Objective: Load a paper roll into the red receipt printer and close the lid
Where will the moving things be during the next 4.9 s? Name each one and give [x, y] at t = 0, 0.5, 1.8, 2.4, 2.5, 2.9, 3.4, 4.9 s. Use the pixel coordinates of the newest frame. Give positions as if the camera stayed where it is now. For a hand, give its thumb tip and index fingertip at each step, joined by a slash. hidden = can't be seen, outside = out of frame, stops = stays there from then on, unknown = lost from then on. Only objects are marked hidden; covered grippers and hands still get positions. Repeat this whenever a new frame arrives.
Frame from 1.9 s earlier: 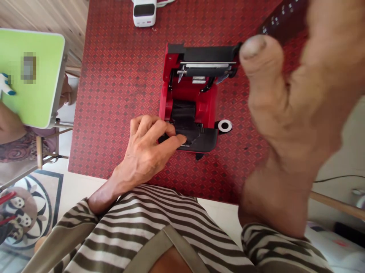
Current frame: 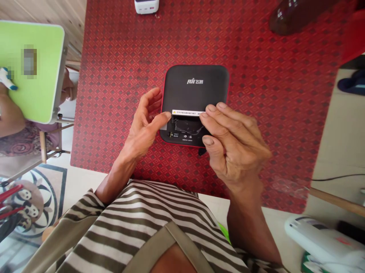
red and black receipt printer with hinged lid: [194, 103] [195, 104] [195, 94] [196, 92] [197, 91] [198, 91] [199, 80] [197, 92]
black paper roll with white ends: [186, 103] [186, 103] [186, 103] [186, 103] [186, 103] [186, 103] [183, 102] [246, 89]
left hand: [168, 116]/[161, 88] [168, 123]/[166, 100] [168, 122]/[162, 102] [166, 124]/[165, 100] [165, 125]/[166, 98] [165, 124]/[165, 98] [168, 129]/[165, 98] [164, 131]/[163, 97]
right hand: [203, 136]/[199, 110] [213, 148]/[228, 123] [215, 147]/[238, 120] [220, 145]/[237, 116] [217, 145]/[237, 115] [225, 128]/[225, 109] [181, 99]/[180, 104] [229, 98]/[244, 87]

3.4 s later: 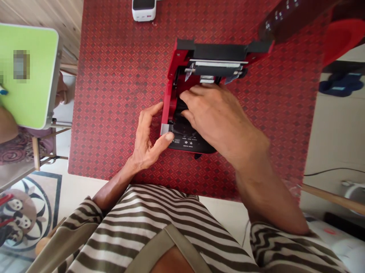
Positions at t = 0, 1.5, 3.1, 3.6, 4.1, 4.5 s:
red and black receipt printer with hinged lid: [200, 87] [200, 100] [198, 91] stops
black paper roll with white ends: [182, 108] [241, 94] stops
black paper roll with white ends: [229, 126] [229, 126] [293, 116] [195, 105] [185, 107] [185, 107]
left hand: [171, 136]/[166, 104] [167, 137]/[164, 103] [206, 213]/[200, 116] [168, 145]/[184, 142] [173, 132]/[184, 131] [175, 127]/[184, 126]
right hand: [181, 105]/[179, 109] [225, 102]/[239, 92] [249, 125]/[255, 107] [195, 115]/[187, 107] [187, 111]/[180, 116] [186, 107]/[180, 114]

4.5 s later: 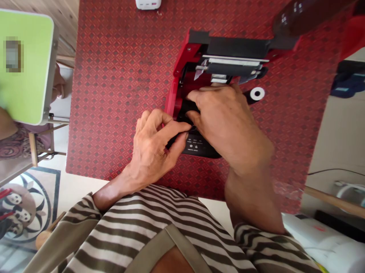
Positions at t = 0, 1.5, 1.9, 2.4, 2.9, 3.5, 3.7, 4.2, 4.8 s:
red and black receipt printer with hinged lid: [208, 83] [208, 83] [203, 107] [203, 111] stops
left hand: [179, 129]/[189, 128] [179, 141]/[197, 143] [182, 141]/[199, 143] [183, 143]/[200, 143] [171, 116]/[164, 91] [169, 117]/[162, 94] [159, 123]/[159, 104] [170, 130]/[166, 111] [169, 129]/[165, 106]

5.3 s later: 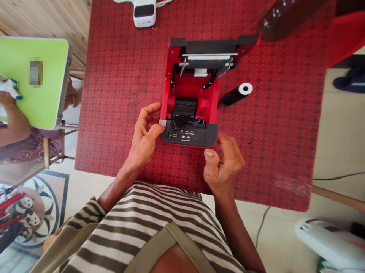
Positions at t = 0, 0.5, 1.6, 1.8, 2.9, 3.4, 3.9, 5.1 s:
red and black receipt printer with hinged lid: [193, 94] [192, 86] [193, 88] [191, 92] [192, 93] [192, 93] [190, 87] [190, 87]
black paper roll with white ends: [239, 93] [239, 93] [239, 93] [239, 93] [239, 93] [256, 87] hidden [180, 105]
black paper roll with white ends: [185, 107] [184, 104] [208, 100] [300, 109] [221, 129] stops
left hand: [164, 124]/[161, 106] [165, 126]/[161, 104] [166, 126]/[162, 105] [166, 125]/[162, 105] [163, 128]/[163, 104] [163, 128]/[163, 105] [170, 164]/[160, 99] [167, 122]/[179, 119]
right hand: [208, 150]/[208, 129] [188, 104]/[180, 110] [204, 110]/[199, 99] [256, 118]/[289, 91] [238, 121]/[243, 106] [237, 97]/[250, 87] unknown

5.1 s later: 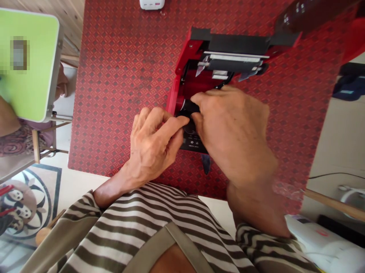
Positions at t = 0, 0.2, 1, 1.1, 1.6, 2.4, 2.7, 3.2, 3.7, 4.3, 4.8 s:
red and black receipt printer with hinged lid: [208, 83] [208, 83] [208, 83] [208, 92] [206, 104] [203, 108] [203, 108] [201, 108] [203, 109] [203, 108] [204, 96]
left hand: [176, 125]/[189, 123] [178, 123]/[189, 122] [186, 130]/[196, 127] [187, 131]/[195, 129] [189, 135]/[197, 134] [177, 115]/[166, 88] [178, 117]/[169, 90] [171, 122]/[168, 97] [170, 128]/[169, 104] [171, 126]/[170, 97] [171, 128]/[169, 97]
right hand: [198, 108]/[189, 117] [195, 112]/[191, 114] [255, 47]/[240, 20] [257, 50]/[233, 37] [231, 113]/[215, 113] [216, 133]/[201, 122] [214, 135]/[201, 123] [231, 137]/[229, 118] [225, 146]/[233, 130] [223, 147]/[229, 130] [220, 147]/[225, 131]

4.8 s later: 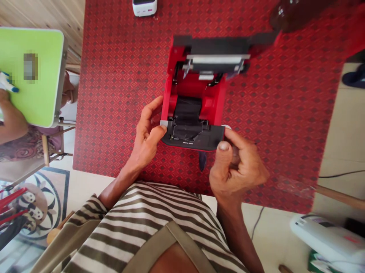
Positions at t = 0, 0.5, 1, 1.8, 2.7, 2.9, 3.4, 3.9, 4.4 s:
red and black receipt printer with hinged lid: [197, 94] [198, 87] [200, 80] [201, 89] [197, 91] stops
black paper roll with white ends: [189, 107] [189, 107] [188, 104] [239, 98] [246, 97] [246, 97] [247, 97] [247, 97] hidden
black paper roll with white ends: [226, 127] [226, 127] [226, 127] [226, 127] [226, 127] [226, 127] [226, 127] [262, 134] [207, 107]
right hand: [216, 143]/[219, 127] [196, 112]/[183, 108] [190, 108]/[181, 105] [226, 110]/[225, 95] [233, 99]/[245, 93] [231, 101]/[245, 92] [224, 139]/[232, 123] [234, 140]/[239, 127] [211, 116]/[196, 104]

